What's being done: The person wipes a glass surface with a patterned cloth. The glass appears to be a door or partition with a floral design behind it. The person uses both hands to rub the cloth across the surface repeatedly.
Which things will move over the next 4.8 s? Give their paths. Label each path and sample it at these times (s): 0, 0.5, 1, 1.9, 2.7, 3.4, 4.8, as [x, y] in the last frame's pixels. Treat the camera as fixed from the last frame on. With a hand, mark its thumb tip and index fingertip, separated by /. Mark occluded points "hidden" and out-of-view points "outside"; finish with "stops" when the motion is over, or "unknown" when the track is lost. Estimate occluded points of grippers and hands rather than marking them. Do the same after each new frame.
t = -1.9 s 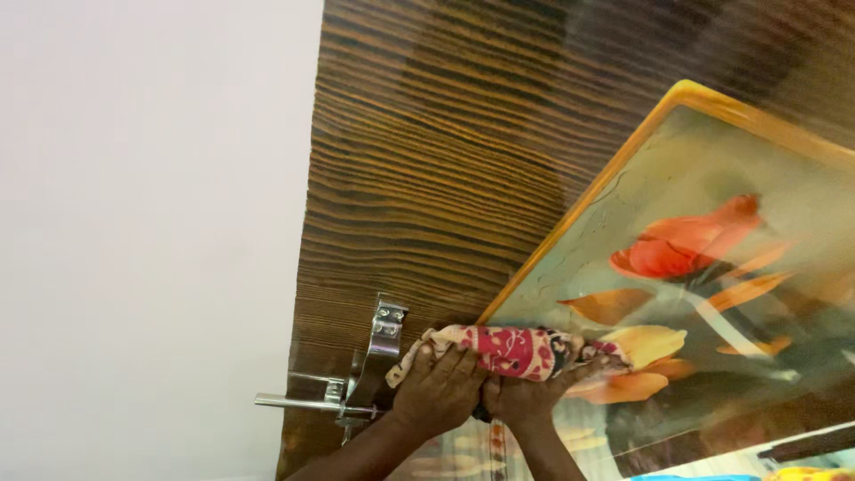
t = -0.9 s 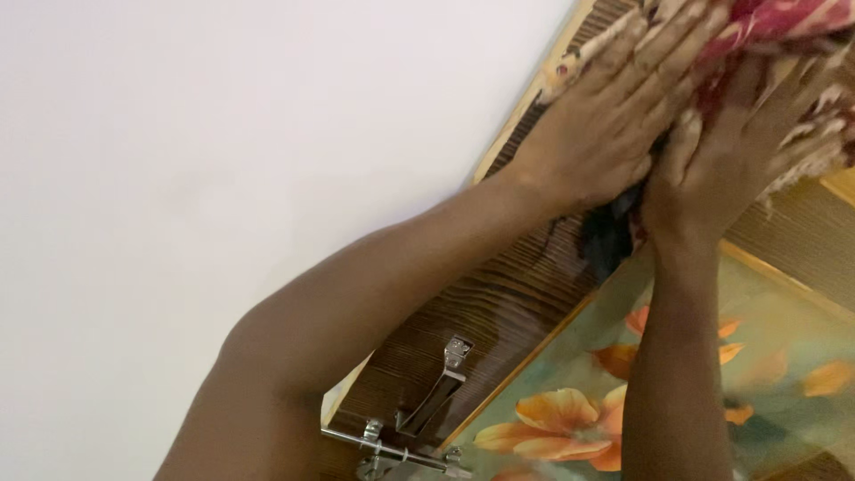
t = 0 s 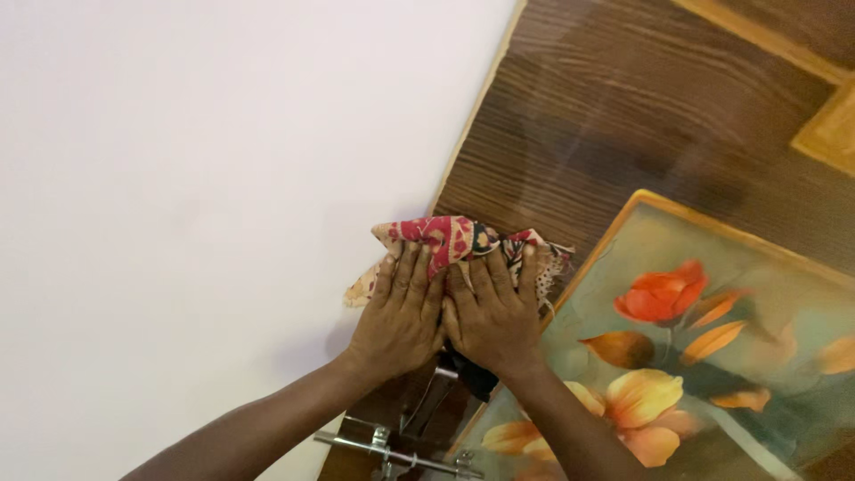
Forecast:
red and cream patterned cloth: [457, 257] [710, 137] outside [689, 480] [807, 160] outside outside
left hand: [448, 313]/[439, 257] [668, 233]/[691, 145] outside outside [713, 213]/[798, 137] [583, 5]/outside outside
right hand: [445, 293]/[457, 256] [676, 206]/[726, 140] outside outside [719, 208]/[821, 169] outside outside

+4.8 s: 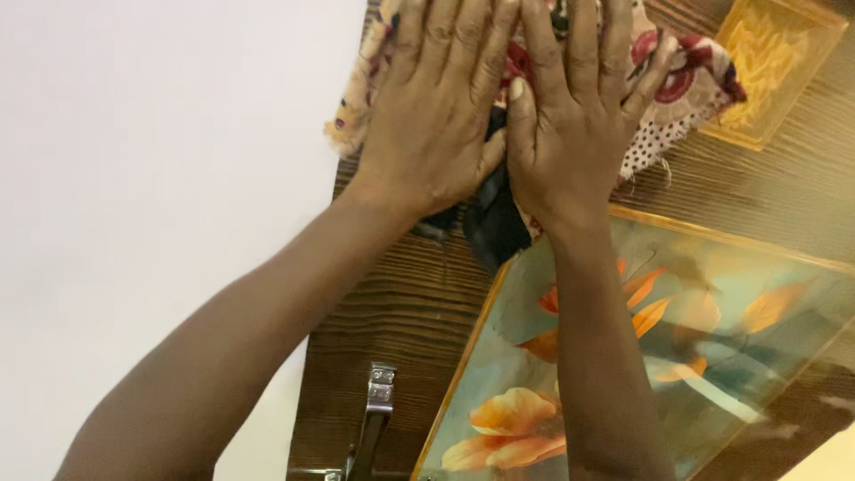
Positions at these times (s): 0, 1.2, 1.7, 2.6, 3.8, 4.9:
red and cream patterned cloth: [521, 73] [790, 205] [740, 292] [639, 179] [416, 274] outside
left hand: [518, 111]/outside [776, 237]/[799, 165] [738, 317]/[761, 262] [603, 204]/[632, 133] [389, 323]/[377, 263] outside
right hand: [524, 79]/[540, 4] [788, 232]/[823, 175] [748, 313]/[788, 273] [612, 191]/[662, 132] [390, 310]/[394, 256] outside

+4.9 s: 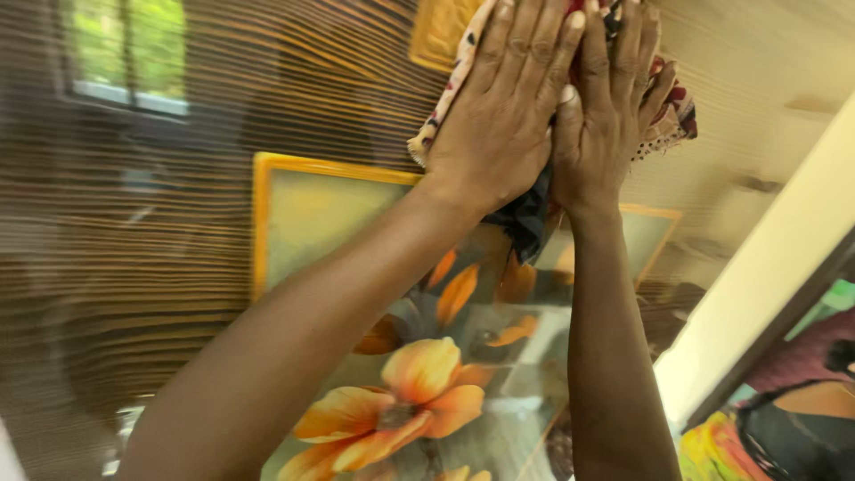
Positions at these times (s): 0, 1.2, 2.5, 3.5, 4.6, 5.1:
red and cream patterned cloth: [561, 80] [546, 374] [321, 329] [294, 370] outside [164, 156]
left hand: [550, 99]/[569, 10] [540, 388]/[565, 351] [313, 371]/[312, 319] [291, 418]/[271, 372] outside [183, 264]/[132, 141]
right hand: [568, 87]/[595, 14] [550, 391]/[576, 361] [322, 356]/[335, 304] [301, 393]/[293, 353] outside/[333, 471] [178, 220]/[186, 133]

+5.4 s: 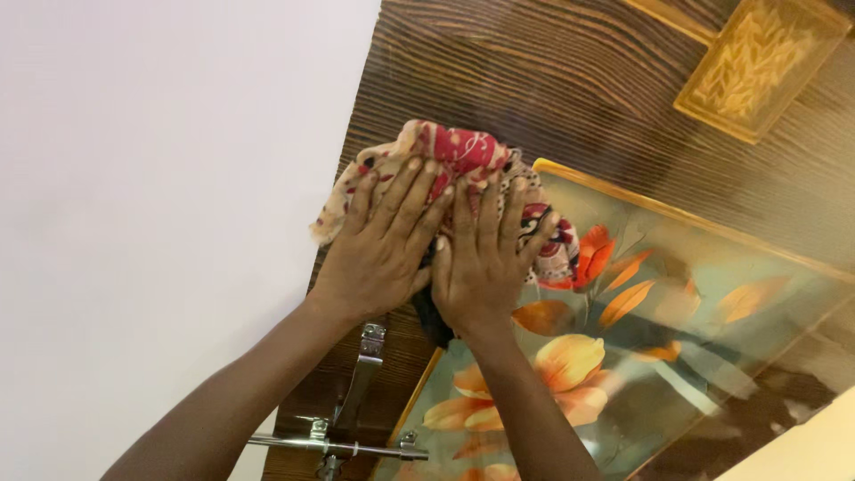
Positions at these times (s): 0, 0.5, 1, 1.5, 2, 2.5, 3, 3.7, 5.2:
red and cream patterned cloth: [454, 194] [487, 144] [673, 124] [642, 348] [800, 218] [700, 404] [627, 434] [535, 399] [759, 363]
left hand: [443, 260]/[446, 184] [474, 220]/[471, 148] [632, 184]/[673, 104] [621, 370]/[666, 333] [770, 253]/[815, 203] [677, 420]/[705, 392] [597, 459]/[624, 430] [514, 422]/[514, 410] [732, 402]/[767, 361]
right hand: [443, 234]/[463, 183] [481, 203]/[493, 143] [653, 170]/[703, 110] [627, 371]/[672, 345] [778, 254]/[826, 224] [682, 419]/[723, 405] [609, 450]/[646, 426] [529, 406]/[540, 388] [758, 386]/[797, 361]

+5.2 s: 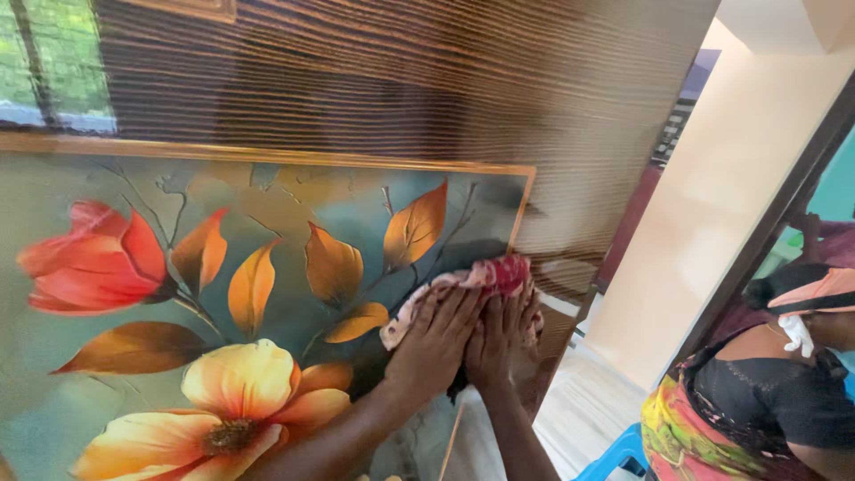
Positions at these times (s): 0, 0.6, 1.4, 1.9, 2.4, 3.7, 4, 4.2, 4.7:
red and cream patterned cloth: [474, 297] [558, 115] [556, 368] [579, 259] [497, 258] [359, 303] [401, 215] [474, 101] [605, 84]
left hand: [467, 338]/[478, 294] [549, 177]/[573, 105] [533, 387]/[563, 352] [560, 306]/[577, 257] [484, 316]/[496, 264] [356, 362]/[347, 306] [396, 292]/[387, 229] [465, 177]/[468, 99] [598, 137]/[625, 65]
right hand: [478, 317]/[496, 284] [570, 151]/[599, 104] [548, 389]/[570, 363] [567, 289]/[599, 258] [494, 301]/[525, 256] [357, 336]/[359, 279] [404, 257]/[415, 201] [473, 155]/[497, 87] [608, 128]/[636, 79]

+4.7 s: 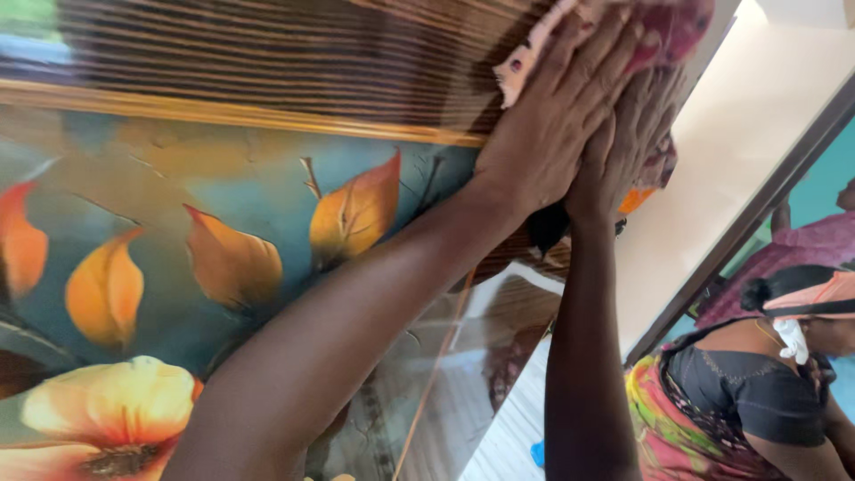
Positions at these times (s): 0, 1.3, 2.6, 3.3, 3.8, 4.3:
red and cream patterned cloth: [615, 73] [264, 381] outside hidden outside hidden
left hand: [598, 129]/[639, 53] [246, 441]/[250, 402] unknown
right hand: [609, 122]/[647, 73] [243, 410]/[278, 349] unknown

